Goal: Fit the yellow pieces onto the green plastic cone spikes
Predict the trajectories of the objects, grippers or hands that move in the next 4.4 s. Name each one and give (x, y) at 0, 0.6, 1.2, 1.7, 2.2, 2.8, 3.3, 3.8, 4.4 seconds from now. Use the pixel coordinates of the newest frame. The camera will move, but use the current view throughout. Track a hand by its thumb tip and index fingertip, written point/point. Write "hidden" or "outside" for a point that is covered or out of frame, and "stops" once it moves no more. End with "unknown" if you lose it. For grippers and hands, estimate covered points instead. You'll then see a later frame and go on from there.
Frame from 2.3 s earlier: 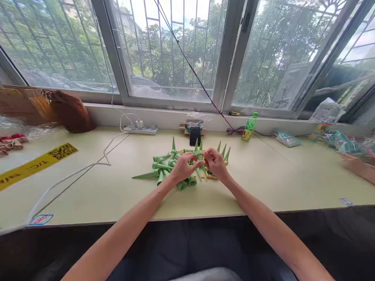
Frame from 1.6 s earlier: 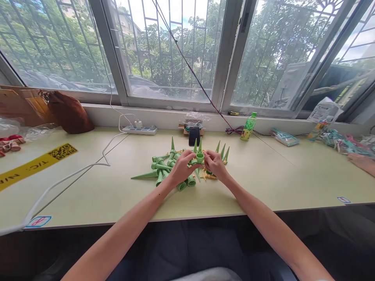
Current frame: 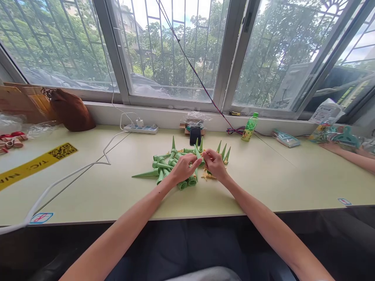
left hand: (202, 160)/(194, 168) (202, 164)/(202, 162) (199, 159)/(201, 151) (203, 158)/(196, 166) (203, 162)/(199, 160) (197, 161)/(201, 157) (202, 157)/(194, 167) (204, 164)/(200, 163) (200, 158)/(204, 155)

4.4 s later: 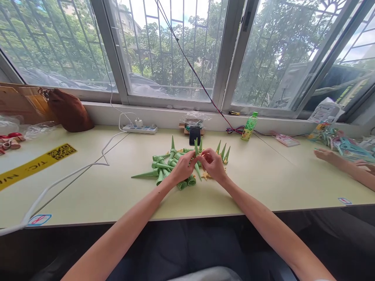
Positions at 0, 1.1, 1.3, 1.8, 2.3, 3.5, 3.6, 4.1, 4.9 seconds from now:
left hand: (199, 158)/(203, 155) (194, 160)/(195, 164) (194, 161)/(197, 161) (196, 155)/(192, 162) (197, 155)/(191, 161) (197, 154)/(191, 161) (196, 152)/(191, 160) (197, 155)/(194, 161) (197, 155)/(194, 161)
right hand: (198, 157)/(202, 157) (195, 163)/(200, 163) (194, 163)/(199, 162) (193, 162)/(199, 162) (192, 162)/(202, 165) (193, 162)/(203, 166) (192, 163)/(202, 167) (191, 165)/(199, 169) (191, 165)/(200, 169)

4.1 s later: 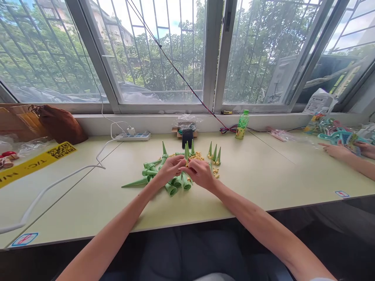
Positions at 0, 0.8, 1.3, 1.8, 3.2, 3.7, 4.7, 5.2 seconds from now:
green plastic cone spike: (187, 153) (184, 155) (174, 143) (178, 154) (183, 156) stops
small yellow piece: (187, 163) (186, 163) (178, 150) hidden (187, 162) stops
left hand: (186, 160)/(184, 167) (186, 160)/(184, 166) (181, 146)/(179, 147) (185, 150)/(180, 154) (188, 154)/(179, 162) (188, 155)/(179, 162) (191, 159)/(191, 156) (193, 163)/(191, 159)
right hand: (181, 171)/(190, 173) (181, 171)/(191, 174) (202, 138)/(200, 150) (196, 154)/(203, 160) (190, 163)/(195, 168) (190, 164)/(194, 168) (191, 161)/(190, 161) (191, 163)/(191, 167)

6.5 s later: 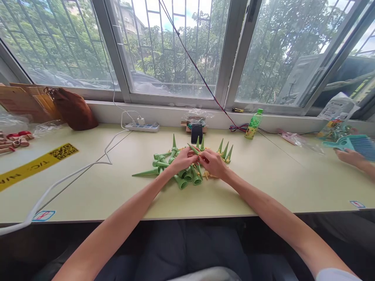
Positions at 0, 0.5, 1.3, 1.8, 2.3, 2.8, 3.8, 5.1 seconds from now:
left hand: (202, 157)/(201, 152) (200, 151)/(198, 153) (201, 155)/(198, 159) (200, 153)/(198, 156) (199, 152)/(197, 154) (196, 149)/(193, 150) (195, 151)/(193, 150) (198, 149)/(196, 149)
right hand: (200, 157)/(200, 160) (212, 145)/(210, 148) (208, 167)/(207, 166) (206, 167)/(207, 169) (203, 165)/(204, 167) (203, 155)/(203, 157) (205, 151)/(205, 155) (201, 156)/(201, 156)

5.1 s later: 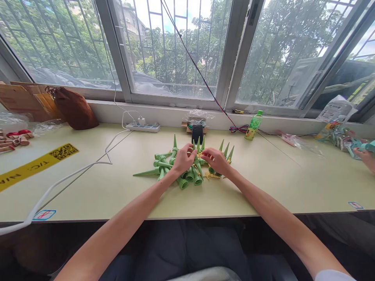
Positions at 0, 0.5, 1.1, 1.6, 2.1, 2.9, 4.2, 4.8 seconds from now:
right hand: (202, 157)/(202, 157) (202, 158)/(201, 157) (202, 156)/(204, 160) (201, 159)/(202, 158) (202, 157)/(207, 163) (201, 159)/(202, 160) stops

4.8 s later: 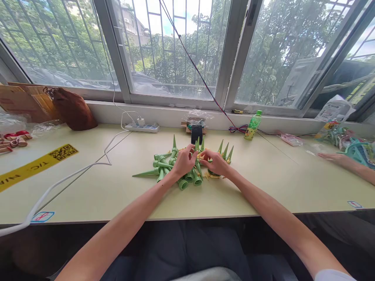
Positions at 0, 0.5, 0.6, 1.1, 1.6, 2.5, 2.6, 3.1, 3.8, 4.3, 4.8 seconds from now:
left hand: (198, 152)/(198, 151) (199, 152)/(198, 151) (199, 152)/(197, 151) (199, 152)/(198, 152) (199, 153)/(198, 152) (200, 152)/(197, 151) (201, 152)/(198, 151) (200, 153)/(199, 151) (200, 153)/(199, 151) (195, 160)/(199, 150) (195, 160)/(199, 151)
right hand: (200, 161)/(201, 158) (200, 160)/(200, 158) (200, 161)/(201, 158) (201, 158)/(204, 164) (201, 159)/(206, 164) (200, 160)/(203, 163) (200, 160)/(204, 164) (201, 159)/(209, 166) (200, 159)/(202, 162) (200, 159)/(205, 162) (199, 161)/(206, 164)

